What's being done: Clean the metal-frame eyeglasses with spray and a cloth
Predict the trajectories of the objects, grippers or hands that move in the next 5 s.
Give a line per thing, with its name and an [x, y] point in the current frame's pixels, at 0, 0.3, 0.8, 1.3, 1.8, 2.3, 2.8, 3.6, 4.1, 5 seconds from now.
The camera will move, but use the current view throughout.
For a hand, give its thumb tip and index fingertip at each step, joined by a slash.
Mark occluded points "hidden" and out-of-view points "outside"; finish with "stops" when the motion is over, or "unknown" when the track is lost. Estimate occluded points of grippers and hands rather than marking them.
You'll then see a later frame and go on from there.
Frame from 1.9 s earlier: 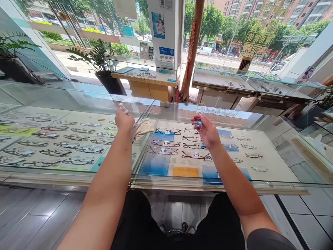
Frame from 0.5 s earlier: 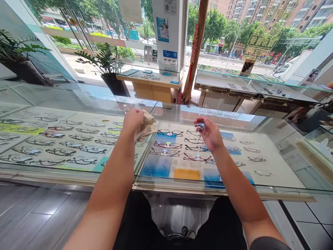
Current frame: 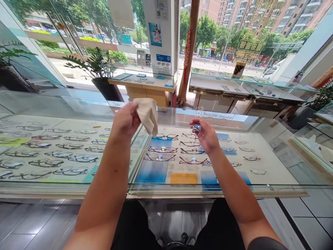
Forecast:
metal-frame eyeglasses: [197, 126] [200, 125] [198, 126] [196, 124] [194, 126] [190, 124] [187, 124] [188, 126] [187, 126] [182, 127]
beige cleaning cloth: [147, 115] [180, 126] [189, 134] [191, 137] [188, 138] [185, 140] [183, 129] [183, 134] [182, 135] [177, 135]
left hand: [138, 103]/[139, 104] [167, 110]/[168, 113] [184, 123]/[181, 125] [190, 129]/[188, 131] [192, 130]/[187, 127] [190, 126]/[191, 135] [191, 122]/[189, 126] [192, 128]/[191, 128] [185, 119]/[185, 131] [183, 119]/[177, 122]
right hand: [200, 120]/[194, 121] [204, 118]/[197, 119] [201, 119]/[194, 120] [199, 120]/[192, 122] [196, 122]/[190, 123] [189, 122]/[185, 123] [188, 117]/[184, 118] [188, 119]/[185, 121] [188, 120]/[186, 121] [184, 122]/[182, 126]

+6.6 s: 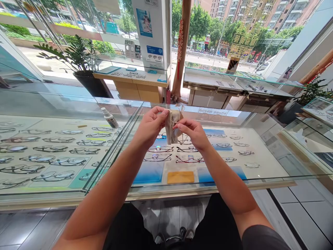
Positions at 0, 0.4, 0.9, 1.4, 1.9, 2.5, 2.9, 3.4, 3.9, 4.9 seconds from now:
beige cleaning cloth: [173, 126] [173, 127] [174, 124] [174, 123] [169, 128] [173, 125] [169, 131] [170, 126] [171, 125] [174, 122]
left hand: [171, 111]/[167, 115] [177, 118]/[176, 118] [179, 120]/[181, 115] [179, 121]/[178, 114] [175, 115]/[173, 118] [179, 124]/[175, 112] [172, 112]/[172, 120] [178, 122]/[174, 118] [173, 119]/[176, 116] [178, 122]/[180, 113]

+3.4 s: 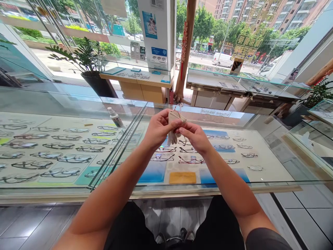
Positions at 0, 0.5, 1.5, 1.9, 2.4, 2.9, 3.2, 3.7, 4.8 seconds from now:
metal-frame eyeglasses: [178, 126] [182, 125] [183, 124] [183, 124] [180, 125] [180, 126] [190, 122] [192, 123] [188, 124]
beige cleaning cloth: [174, 126] [175, 125] [179, 123] [178, 124] [176, 125] [176, 126] [181, 128] [186, 133] [181, 136]
left hand: [183, 122]/[178, 119] [178, 119]/[181, 116] [183, 122]/[184, 113] [183, 122]/[184, 116] [184, 121]/[180, 120] [174, 110]/[177, 117] [176, 112]/[183, 115] [186, 120]/[189, 128] [189, 122]/[190, 124]
right hand: [179, 129]/[175, 131] [184, 126]/[180, 130] [184, 125]/[181, 128] [184, 126]/[181, 129] [180, 129]/[178, 132] [181, 127]/[179, 131] [193, 117]/[190, 119] [196, 115]/[194, 116] [189, 120]/[187, 120]

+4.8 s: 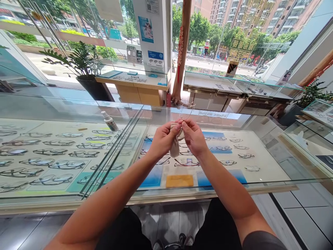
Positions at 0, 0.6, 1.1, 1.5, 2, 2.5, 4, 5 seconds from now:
metal-frame eyeglasses: [183, 127] [183, 127] [186, 124] [177, 121] [181, 123] [186, 123] [182, 128] [192, 125]
beige cleaning cloth: [175, 140] [175, 140] [172, 135] [168, 115] [176, 129] [174, 128] [178, 141] [120, 152]
left hand: [183, 125]/[184, 127] [186, 130]/[182, 132] [171, 116]/[174, 121] [169, 118]/[173, 108] [176, 126]/[181, 115] [170, 116]/[176, 114] [181, 123]/[184, 127] [124, 133]/[129, 136]
right hand: [183, 123]/[181, 123] [184, 122]/[182, 123] [188, 119]/[187, 120] [178, 126]/[177, 129] [181, 124]/[179, 128] [188, 120]/[185, 121] [185, 122]/[184, 122] [195, 119]/[194, 123]

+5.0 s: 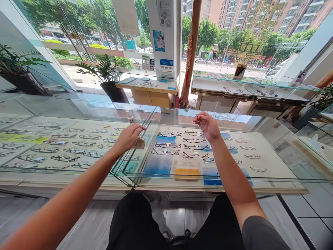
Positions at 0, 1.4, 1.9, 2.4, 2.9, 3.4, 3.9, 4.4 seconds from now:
metal-frame eyeglasses: [198, 120] [193, 82] [187, 78] [191, 79] [190, 80] [190, 83] [191, 82] [192, 80]
left hand: [142, 127]/[146, 130] [188, 88]/[175, 72] [182, 85]/[169, 71] [185, 85]/[174, 75] [182, 85]/[173, 73] [184, 86]/[174, 75] [185, 86]/[176, 77] [184, 85]/[171, 77]
right hand: [200, 115]/[200, 119] [207, 89]/[213, 78] [199, 86]/[208, 80] [203, 85]/[212, 81] [201, 88]/[209, 84] [202, 88]/[209, 85] [204, 88]/[209, 84] [206, 88]/[209, 84]

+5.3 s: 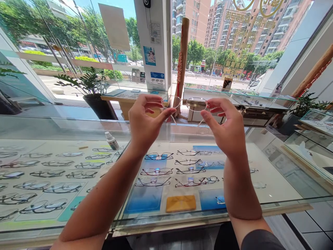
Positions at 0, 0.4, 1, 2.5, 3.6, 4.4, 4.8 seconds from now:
left hand: [176, 109]/[161, 101] [176, 110]/[160, 101] [176, 109]/[161, 101] [175, 110]/[162, 102] [171, 107]/[151, 94] stops
right hand: [204, 112]/[204, 105] [204, 112]/[203, 105] [203, 112]/[204, 105] [201, 112]/[201, 106] [208, 103]/[204, 103] stops

